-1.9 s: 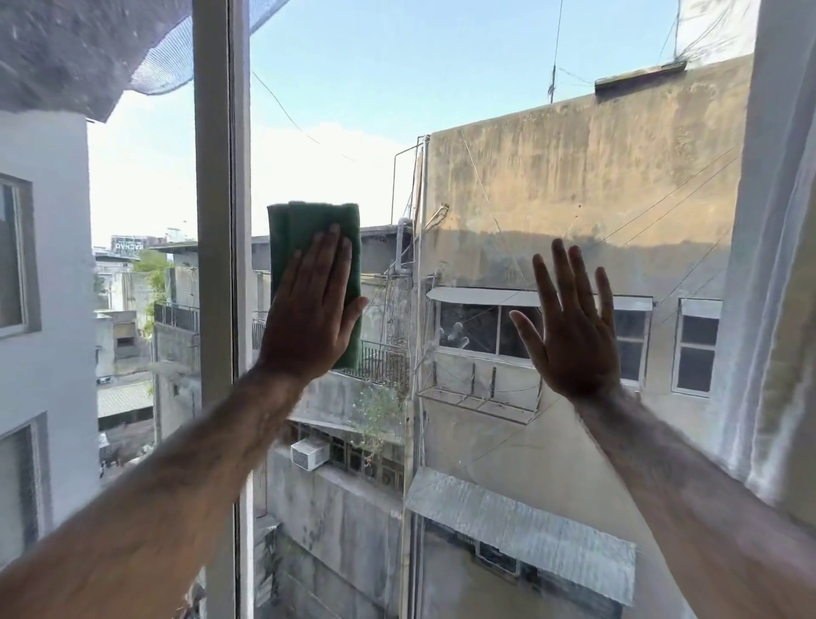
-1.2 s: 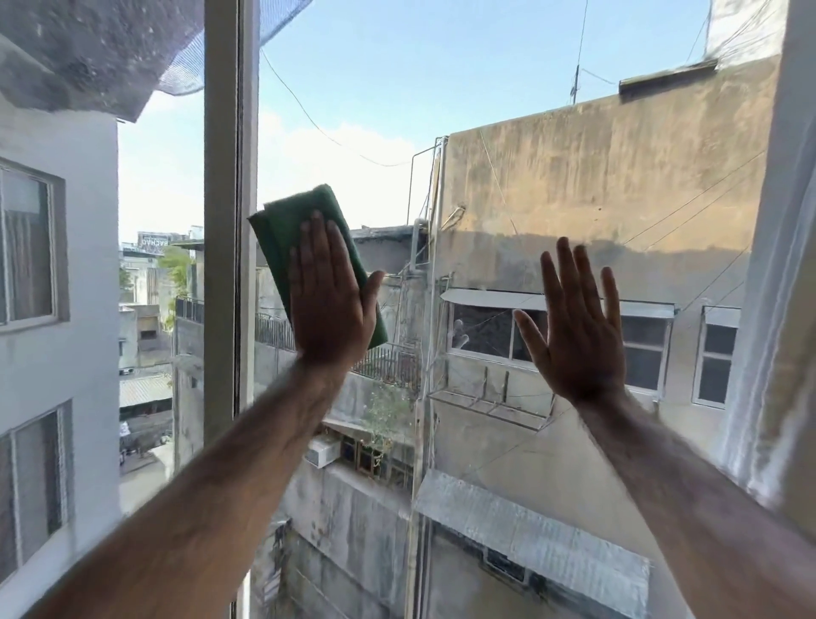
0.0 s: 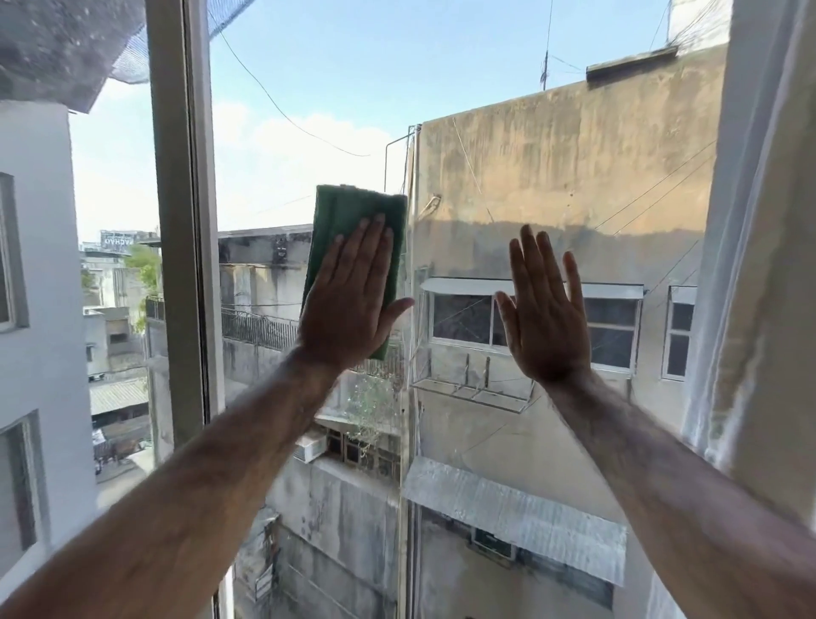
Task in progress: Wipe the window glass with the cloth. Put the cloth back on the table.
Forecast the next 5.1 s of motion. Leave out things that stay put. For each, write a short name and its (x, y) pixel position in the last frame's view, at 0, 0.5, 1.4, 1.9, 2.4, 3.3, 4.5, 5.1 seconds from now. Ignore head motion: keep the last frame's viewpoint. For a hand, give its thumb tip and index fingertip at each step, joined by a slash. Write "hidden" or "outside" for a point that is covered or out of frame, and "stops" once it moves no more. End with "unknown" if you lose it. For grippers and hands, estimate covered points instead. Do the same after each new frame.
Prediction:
folded green cloth: (356, 269) (378, 283) (315, 253) (420, 308) (305, 307) (352, 343) (327, 565) outside
left hand: (409, 293)/(376, 232) (425, 319)/(422, 267) (355, 253)/(328, 209) (469, 341)/(469, 282) (360, 303)/(313, 268) (331, 299)/(307, 261) (248, 559)/(231, 551) outside
right hand: (508, 287)/(526, 238) (507, 288)/(526, 239) (505, 289)/(523, 239) (509, 289)/(527, 240) (507, 288)/(525, 239) (507, 290)/(523, 241) (403, 539)/(402, 546) outside

